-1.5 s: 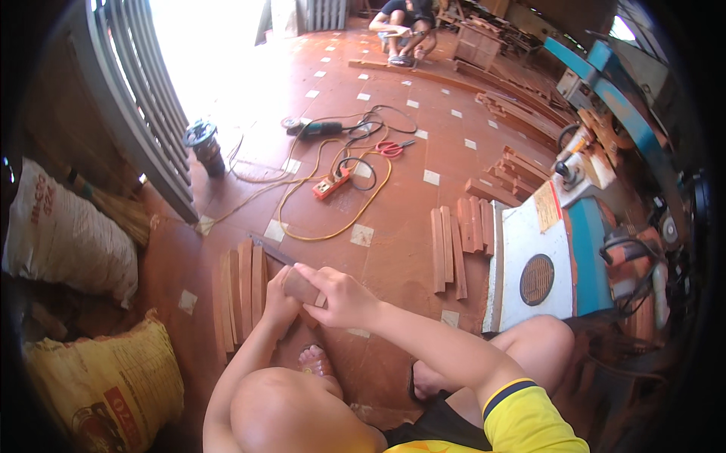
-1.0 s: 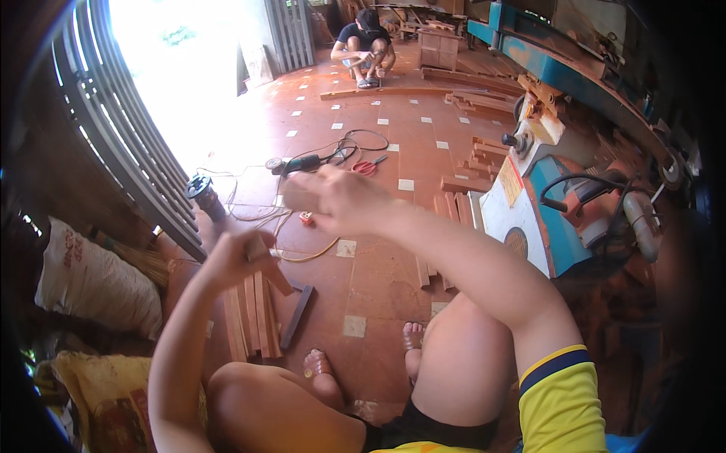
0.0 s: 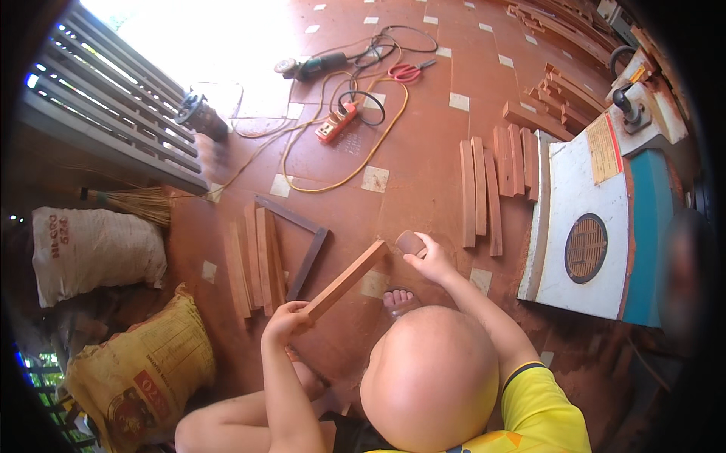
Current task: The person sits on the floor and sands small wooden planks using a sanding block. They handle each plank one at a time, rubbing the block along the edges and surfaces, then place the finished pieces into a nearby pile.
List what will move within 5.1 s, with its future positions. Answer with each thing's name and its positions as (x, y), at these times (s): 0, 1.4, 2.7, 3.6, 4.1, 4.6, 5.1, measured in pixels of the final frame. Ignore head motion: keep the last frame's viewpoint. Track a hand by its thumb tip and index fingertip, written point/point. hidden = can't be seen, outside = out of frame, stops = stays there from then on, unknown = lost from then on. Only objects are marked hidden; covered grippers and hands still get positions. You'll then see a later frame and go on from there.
sandpaper-wrapped cylindrical block: (411, 242) (299, 213) (311, 231) (320, 228) (329, 225) (301, 236) (290, 260)
short wooden plank: (344, 282) (316, 265) (311, 249) (310, 252) (318, 251) (303, 247) (309, 252)
left hand: (313, 319)/(313, 311) (332, 257)/(322, 256) (322, 241)/(311, 242) (329, 240)/(315, 247) (334, 241)/(319, 246) (316, 238)/(306, 241) (318, 240)/(308, 238)
right hand: (405, 254)/(415, 230) (308, 239)/(299, 193) (307, 233)/(310, 223) (311, 197)/(319, 234) (318, 203)/(331, 229) (312, 258)/(286, 209) (308, 272)/(265, 233)

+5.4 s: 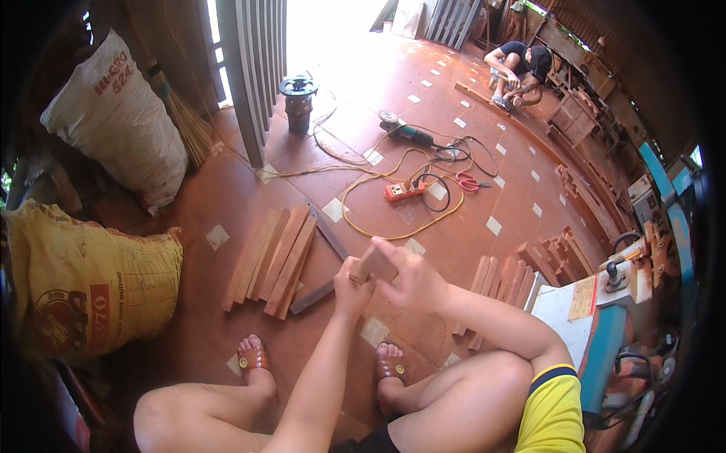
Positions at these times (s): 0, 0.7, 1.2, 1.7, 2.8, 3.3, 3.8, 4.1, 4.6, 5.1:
sandpaper-wrapped cylindrical block: (379, 264) (370, 275) (374, 279) (370, 280) (365, 287) (359, 280) (357, 283) (367, 270) (381, 274) (388, 267)
short wooden plank: (358, 275) (351, 280) (355, 283) (354, 294) (353, 306) (356, 303) (355, 305) (351, 290) (353, 280) (363, 275)
right hand: (380, 285)/(375, 238) (375, 291)/(367, 246) (377, 291)/(369, 248) (375, 293)/(367, 248) (374, 296)/(362, 252) (366, 297)/(349, 255) (366, 295)/(351, 252) (371, 290)/(358, 247) (382, 293)/(372, 248) (386, 288)/(377, 244)

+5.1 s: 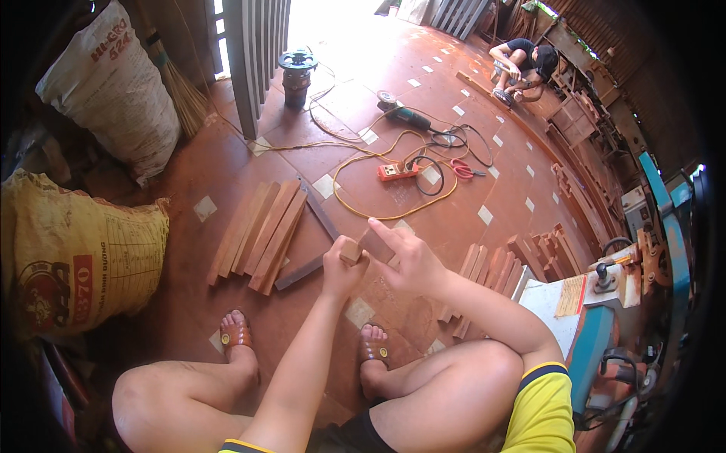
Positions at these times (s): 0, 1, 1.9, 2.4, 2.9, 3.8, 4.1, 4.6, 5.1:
sandpaper-wrapped cylindrical block: (378, 245) (366, 249) (365, 259) (378, 247) (371, 247) (368, 253) (368, 255) (362, 266) (368, 250)
short wooden plank: (351, 253) (354, 261) (352, 271) (351, 261) (344, 250) (349, 254) (351, 257) (348, 272) (347, 256)
left hand: (361, 254)/(353, 250) (377, 258)/(370, 244) (377, 260)/(367, 244) (370, 261)/(361, 250) (360, 252)/(353, 244) (364, 253)/(359, 244) (366, 255)/(362, 245) (364, 251)/(358, 245) (361, 250)/(358, 242)
right hand: (374, 266)/(368, 220) (369, 273)/(366, 228) (371, 269)/(370, 224) (377, 268)/(378, 222) (374, 266)/(373, 220) (370, 269)/(367, 225) (370, 267)/(368, 225) (367, 276)/(360, 234) (371, 266)/(372, 222)

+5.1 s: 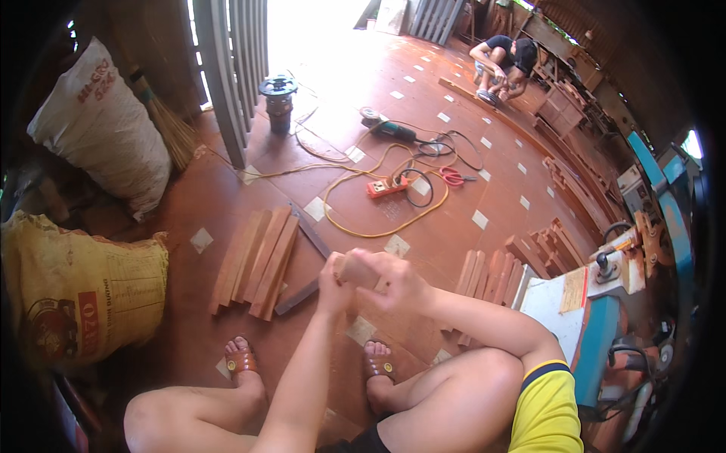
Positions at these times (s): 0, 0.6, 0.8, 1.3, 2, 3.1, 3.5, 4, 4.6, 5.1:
sandpaper-wrapped cylindrical block: (360, 271) (364, 262) (364, 264) (363, 263) (326, 252) (366, 266) (350, 271) (364, 248) (372, 251) (384, 256)
short wooden plank: (343, 277) (345, 286) (346, 284) (346, 281) (340, 294) (354, 298) (348, 295) (352, 286) (351, 281) (353, 280)
left hand: (356, 270)/(352, 263) (356, 276)/(350, 271) (355, 276)/(350, 268) (355, 274)/(352, 264) (326, 257)/(318, 246) (359, 272)/(353, 259) (357, 265)/(348, 258) (364, 275)/(362, 258) (365, 273)/(360, 261) (365, 277)/(350, 268)
right hand: (364, 286)/(360, 244) (365, 282)/(364, 240) (362, 280)/(361, 240) (363, 285)/(357, 243) (334, 281)/(326, 250) (364, 290)/(358, 250) (357, 292)/(344, 252) (365, 264)/(365, 226) (370, 273)/(363, 233) (384, 274)/(383, 232)

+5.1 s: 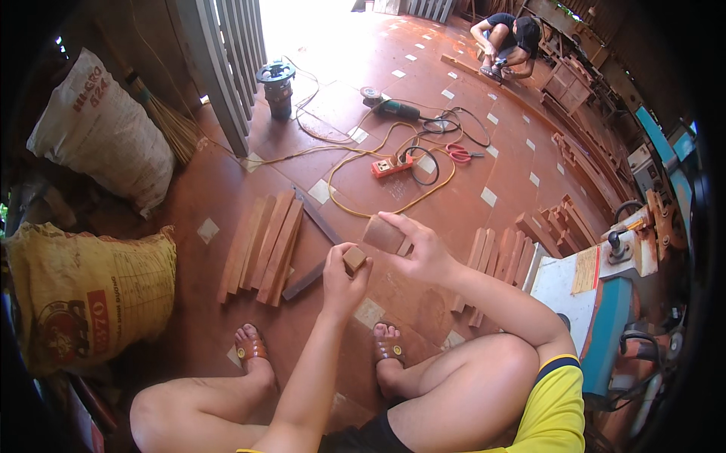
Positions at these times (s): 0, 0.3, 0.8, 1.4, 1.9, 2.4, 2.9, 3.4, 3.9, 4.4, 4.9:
sandpaper-wrapped cylindrical block: (385, 236) (374, 251) (372, 246) (368, 246) (358, 250) (350, 257) (336, 259) (336, 243) (355, 269) (396, 265) (406, 275)
short wooden plank: (355, 262) (350, 264) (348, 259) (348, 259) (338, 253) (332, 259) (324, 266) (319, 269) (313, 283) (329, 294) (370, 306)
left hand: (368, 258)/(352, 250) (365, 264)/(355, 254) (359, 261)/(355, 251) (361, 259)/(355, 249) (356, 254)/(346, 248) (346, 259)/(340, 249) (336, 246)/(327, 244) (332, 256)/(320, 246) (273, 266)/(282, 268) (282, 305)/(310, 286) (348, 324)/(349, 329)
right hand: (386, 254)/(382, 211) (376, 270)/(367, 231) (369, 269)/(367, 227) (366, 268)/(363, 227) (357, 270)/(355, 232) (352, 272)/(351, 234) (338, 276)/(335, 240) (335, 263)/(338, 224) (351, 275)/(361, 258) (393, 274)/(397, 256) (408, 287)/(403, 264)

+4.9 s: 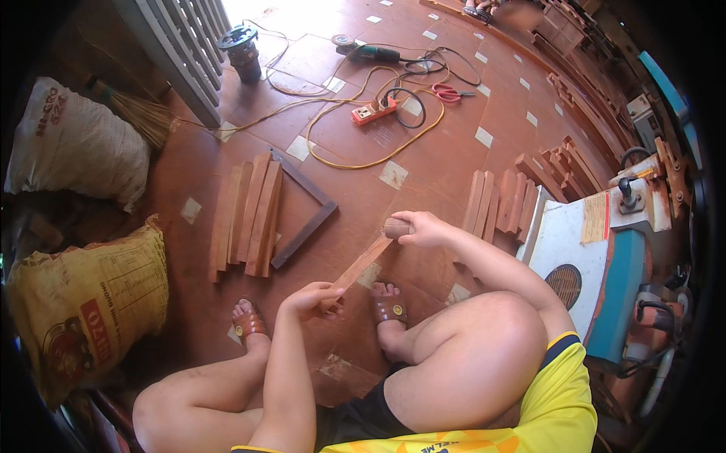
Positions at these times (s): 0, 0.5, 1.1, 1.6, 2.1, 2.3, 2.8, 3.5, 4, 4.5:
sandpaper-wrapped cylindrical block: (397, 228) (412, 182) (413, 192) (405, 268) (433, 255) (435, 241) (437, 234) (443, 227) (443, 227) (427, 231)
short wooden plank: (358, 267) (358, 222) (351, 239) (262, 200) (242, 207) (245, 205) (249, 211) stops
short wooden plank: (471, 211) (471, 211) (471, 211) (471, 211) (471, 211) (471, 212) (473, 216) (466, 195) (376, 230) (373, 245)
left hand: (340, 288)/(344, 293) (350, 278)/(342, 271) (337, 282)/(325, 274) (259, 245)/(244, 240) (245, 256)/(226, 245) (252, 253)/(228, 239) (309, 261)/(293, 242) (358, 265)/(349, 254) (370, 282)/(367, 281) (359, 284)/(359, 292)
right hand: (401, 242)/(393, 216) (408, 195)/(412, 167) (410, 205)/(414, 178) (408, 275)/(405, 262) (455, 243)/(461, 240) (455, 245)/(466, 236) (454, 246)/(462, 247) (449, 206)/(451, 212) (393, 252)/(398, 240) (426, 243)/(439, 232)

